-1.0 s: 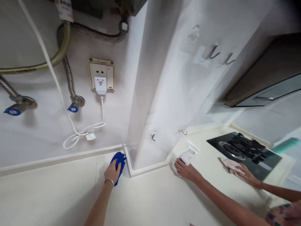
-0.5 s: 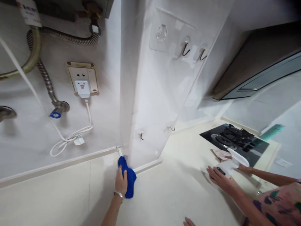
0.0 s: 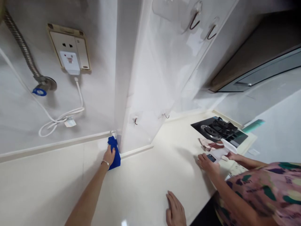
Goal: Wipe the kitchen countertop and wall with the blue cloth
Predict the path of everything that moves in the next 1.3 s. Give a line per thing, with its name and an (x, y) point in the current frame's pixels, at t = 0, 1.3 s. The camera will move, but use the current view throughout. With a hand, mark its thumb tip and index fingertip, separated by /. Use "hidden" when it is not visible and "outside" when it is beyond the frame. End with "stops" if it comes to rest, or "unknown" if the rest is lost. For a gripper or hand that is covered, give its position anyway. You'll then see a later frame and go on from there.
right hand: (170, 209)/(168, 194) (138, 213)/(133, 200)

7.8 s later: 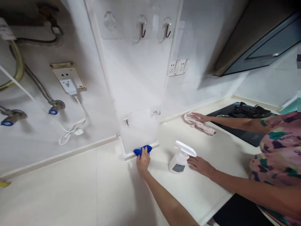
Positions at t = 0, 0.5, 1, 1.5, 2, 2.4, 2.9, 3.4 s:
blue cloth: (142, 150) (123, 174) (133, 185) (134, 195) (123, 176) (135, 216) (132, 206) (113, 197)
right hand: (141, 155)/(143, 148) (120, 191)/(115, 177) (139, 188)/(138, 172) (141, 195)/(139, 190) (133, 170)/(123, 172) outside (142, 194)/(136, 183) (177, 208)/(171, 201)

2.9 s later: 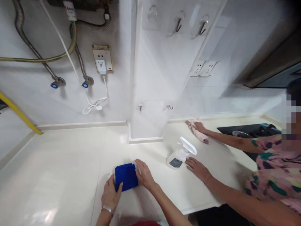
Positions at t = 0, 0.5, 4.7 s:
blue cloth: (126, 176) (113, 165) (115, 133)
left hand: (119, 181)/(113, 175) (106, 157)/(109, 152) (116, 138)/(121, 134)
right hand: (137, 170)/(134, 161) (164, 191)/(160, 184) (163, 192)/(160, 185)

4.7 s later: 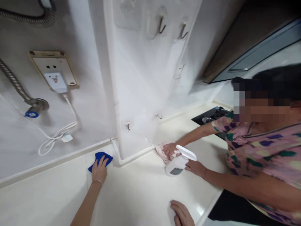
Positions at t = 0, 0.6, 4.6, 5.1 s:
blue cloth: (101, 161) (107, 181) (111, 170) (112, 162)
left hand: (104, 167)/(108, 159) (100, 178)/(100, 174) unknown
right hand: (178, 215)/(172, 207) (180, 218)/(173, 209) (111, 175)/(108, 173) (110, 171)/(107, 165)

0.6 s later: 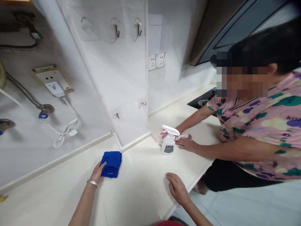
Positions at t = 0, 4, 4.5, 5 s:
blue cloth: (111, 164) (114, 156) (114, 150) (119, 185)
right hand: (172, 184)/(166, 178) (114, 160)/(112, 159) (113, 158)/(111, 153) (121, 204)/(114, 192)

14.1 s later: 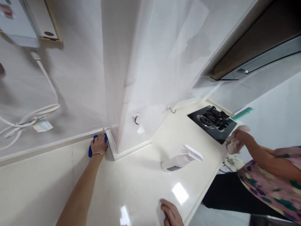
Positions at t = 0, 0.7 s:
blue cloth: (97, 145) (140, 205)
left hand: (106, 141)/(106, 135) (148, 211)/(152, 200)

